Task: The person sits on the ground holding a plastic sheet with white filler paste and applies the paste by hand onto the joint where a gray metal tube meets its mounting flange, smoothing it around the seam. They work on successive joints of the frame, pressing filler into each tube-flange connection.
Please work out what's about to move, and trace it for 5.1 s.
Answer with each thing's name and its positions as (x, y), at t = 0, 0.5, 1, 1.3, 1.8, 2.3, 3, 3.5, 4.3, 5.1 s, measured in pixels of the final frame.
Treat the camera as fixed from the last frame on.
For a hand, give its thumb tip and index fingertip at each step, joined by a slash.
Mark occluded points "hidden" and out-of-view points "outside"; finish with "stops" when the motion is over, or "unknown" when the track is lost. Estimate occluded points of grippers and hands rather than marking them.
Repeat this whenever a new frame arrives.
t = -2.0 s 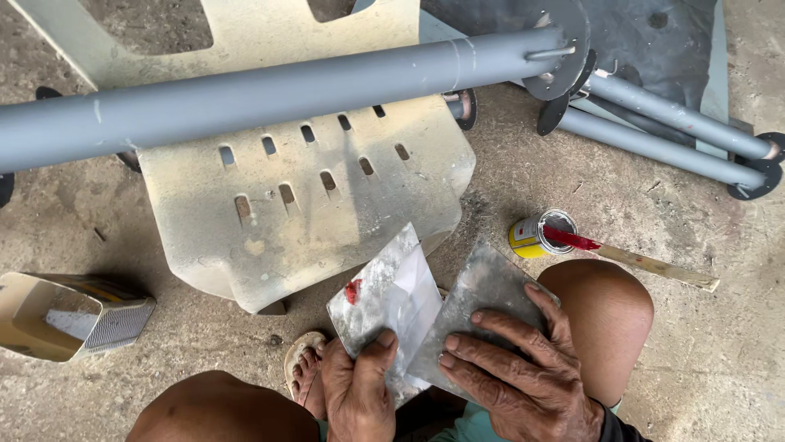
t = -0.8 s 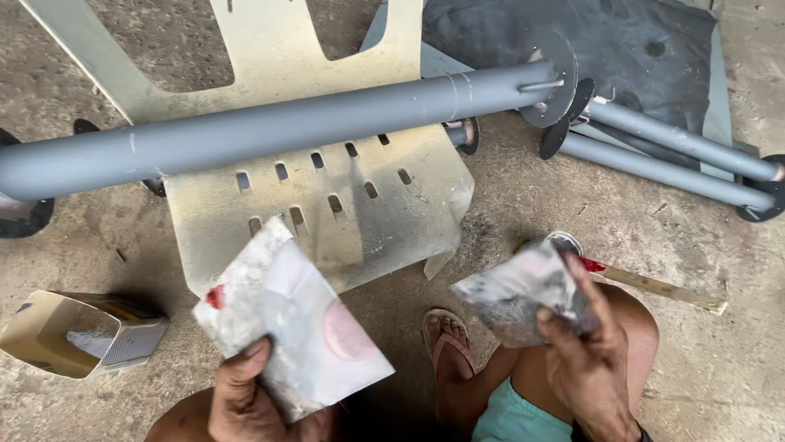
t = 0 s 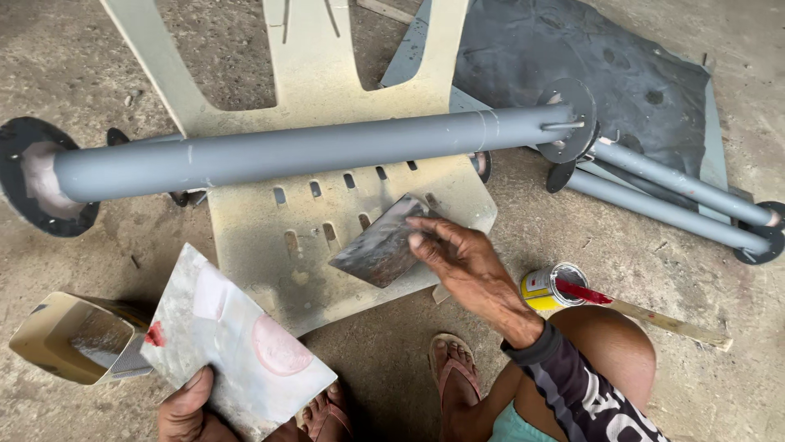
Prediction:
light mixing sheet with pink filler: (233, 344) (210, 326) (224, 122) (207, 111) (222, 154) (318, 101) (343, 103) (337, 98) (313, 99) (320, 95)
dark stained metal scraper: (390, 242) (360, 252) stops
long gray metal tube with flanges: (321, 149) (321, 149) (318, 155) (306, 164) (318, 182) (329, 200) (340, 191) stops
left hand: (223, 355)/(237, 320) (82, 317)/(101, 274) (173, 124)/(195, 129) (191, 91)/(202, 106) (215, 126)/(221, 165) (282, 90)/(298, 85) (325, 109)/(351, 114) (318, 109)/(348, 119) (304, 106)/(329, 138) (305, 83)/(327, 120)
right hand: (411, 249)/(403, 227) (431, 277)/(424, 227) (565, 173)/(563, 162) (554, 171)/(554, 172) (585, 165)/(579, 173) (606, 157)/(606, 151) (467, 167)/(458, 110) (392, 154)/(411, 97) (447, 173)/(434, 152) (616, 179)/(627, 138)

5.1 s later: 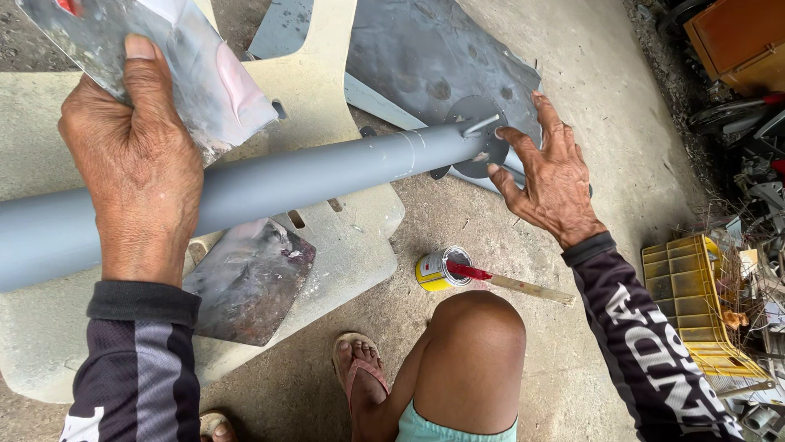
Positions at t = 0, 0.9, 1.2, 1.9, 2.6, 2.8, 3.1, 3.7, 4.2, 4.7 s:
light mixing sheet with pink filler: (166, 61) (170, 60) (167, 53) (170, 58) (158, 55) (158, 51) (189, 37) (194, 27) (206, 35) (164, 40)
left hand: (139, 42)/(180, 97) (127, 35)/(171, 81) (127, 25)/(167, 92) (131, 25)/(168, 97) (112, 28)/(150, 70) (114, 21)/(146, 77) (165, 27)/(202, 58) (170, 44)/(223, 73) (191, 56)/(226, 101) (147, 39)/(184, 102)
right hand: (494, 171)/(502, 134) (470, 184)/(489, 131) (465, 191)/(488, 141) (462, 167)/(482, 120) (452, 189)/(485, 140) (450, 196)/(481, 156) (432, 184)/(447, 138) (258, 164)/(308, 53) (269, 166)/(260, 114) (523, 174)/(485, 166)

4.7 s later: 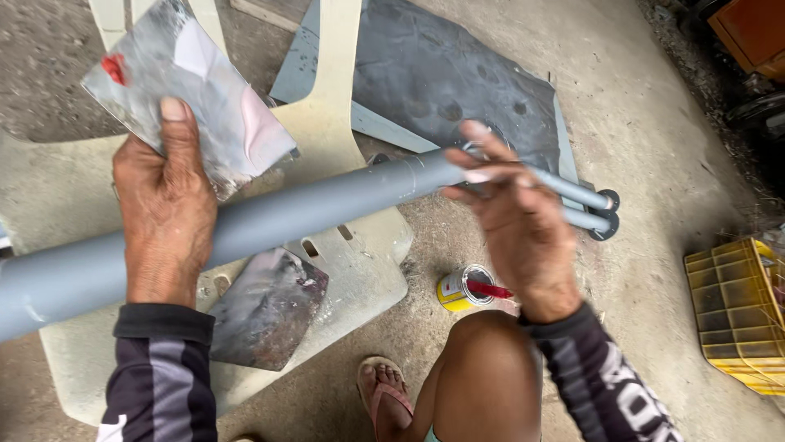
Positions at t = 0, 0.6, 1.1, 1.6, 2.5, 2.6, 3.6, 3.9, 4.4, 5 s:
light mixing sheet with pink filler: (190, 101) (189, 110) (194, 111) (189, 104) (188, 108) (189, 109) (174, 93) (153, 74) (173, 100) (220, 105)
long gray metal tube with flanges: (233, 231) (233, 231) (233, 231) (233, 231) (233, 231) (233, 231) (233, 231) (220, 221) (217, 219) (235, 211)
left hand: (176, 102)/(209, 150) (181, 103)/(205, 154) (169, 112)/(200, 146) (147, 103)/(157, 84) (162, 90)/(180, 166) (155, 87)/(178, 162) (137, 82)/(150, 126) (108, 72)/(141, 73) (145, 77)/(164, 107) (195, 99)/(229, 120)
right hand: (523, 193)/(486, 187) (501, 184)/(500, 151) (488, 192)/(495, 149) (474, 213)/(490, 167) (474, 182)/(482, 142) (476, 192)/(483, 145) (461, 220)/(481, 170) (473, 178)/(523, 141) (483, 167)/(554, 133) (348, 193)/(344, 138)

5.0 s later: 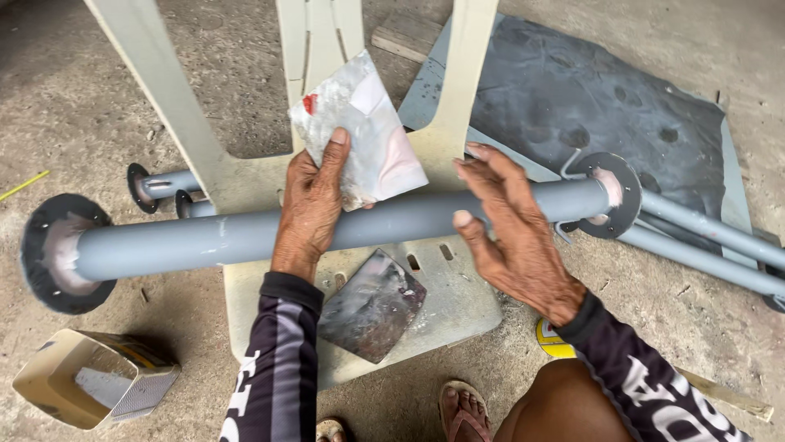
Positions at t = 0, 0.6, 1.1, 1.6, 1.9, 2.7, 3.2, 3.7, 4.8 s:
light mixing sheet with pink filler: (358, 133) (369, 127) (366, 123) (341, 125) (346, 135) stops
left hand: (341, 128)/(363, 145) (346, 129)/(373, 152) (348, 133)/(375, 152) (322, 131)/(339, 176) (323, 131)/(348, 165) (321, 116)/(340, 154) (315, 122)/(342, 121) (308, 124)/(330, 132) (311, 122)/(341, 136)
right hand: (455, 216)/(459, 164) (406, 201)/(438, 124) (381, 235)/(396, 150) (549, 241)/(521, 222) (668, 241)/(657, 205) (606, 241)/(628, 190) (642, 221)/(636, 187) (631, 220)/(626, 181) (640, 218)/(635, 181)

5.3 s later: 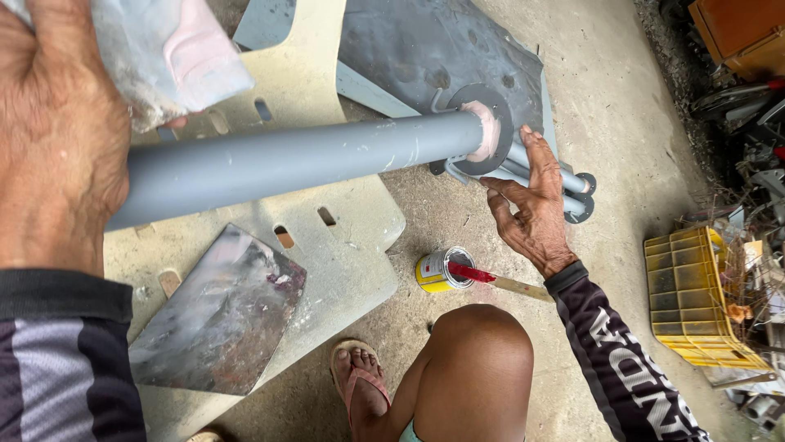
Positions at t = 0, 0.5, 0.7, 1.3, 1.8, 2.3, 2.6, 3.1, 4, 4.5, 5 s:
light mixing sheet with pink filler: (141, 39) (103, 27) (103, 25) (90, 10) outside (36, 14) (98, 44) (153, 89) (114, 87) (62, 86) (30, 109)
left hand: (49, 7)/(114, 41) (25, 0)/(108, 70) (24, 6)/(109, 60) outside/(91, 14) outside outside/(28, 19) (17, 31)/(75, 33) (71, 85)/(141, 93) (44, 87)/(91, 131) outside outside
right hand: (492, 198)/(482, 178) (469, 162)/(470, 127) (471, 185)/(473, 157) (347, 175)/(311, 13) (68, 221)/(12, 78) (494, 208)/(501, 172) (404, 243)/(413, 176) (256, 194)/(267, 101) (272, 246)/(272, 200) (423, 235)/(436, 208) (401, 215)/(422, 185)

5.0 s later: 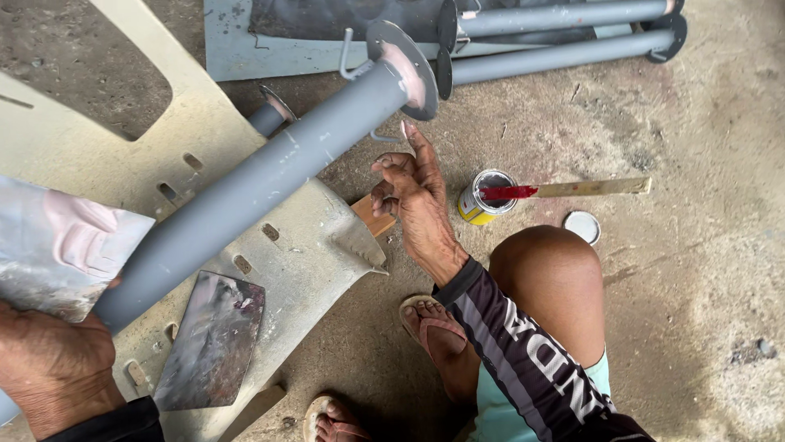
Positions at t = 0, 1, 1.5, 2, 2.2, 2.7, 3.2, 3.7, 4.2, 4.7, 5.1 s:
light mixing sheet with pink filler: (51, 246) (33, 239) (40, 240) (34, 213) (75, 199) (135, 189) (130, 197) (57, 217) (52, 227) (51, 226) (57, 245)
left hand: outside outside outside outside (22, 228)/(79, 217) (74, 204)/(120, 194) (75, 209)/(123, 197) outside outside outside/(3, 209) outside/(19, 242)
right hand: (389, 173)/(406, 127) (368, 155)/(391, 114) (347, 169)/(379, 120) (362, 183)/(357, 145) (271, 218)/(244, 174) (214, 228)/(174, 163) (243, 239)/(197, 193) (389, 178)/(393, 141) (387, 157)/(402, 115) (365, 160)/(395, 113) (347, 184)/(375, 130)

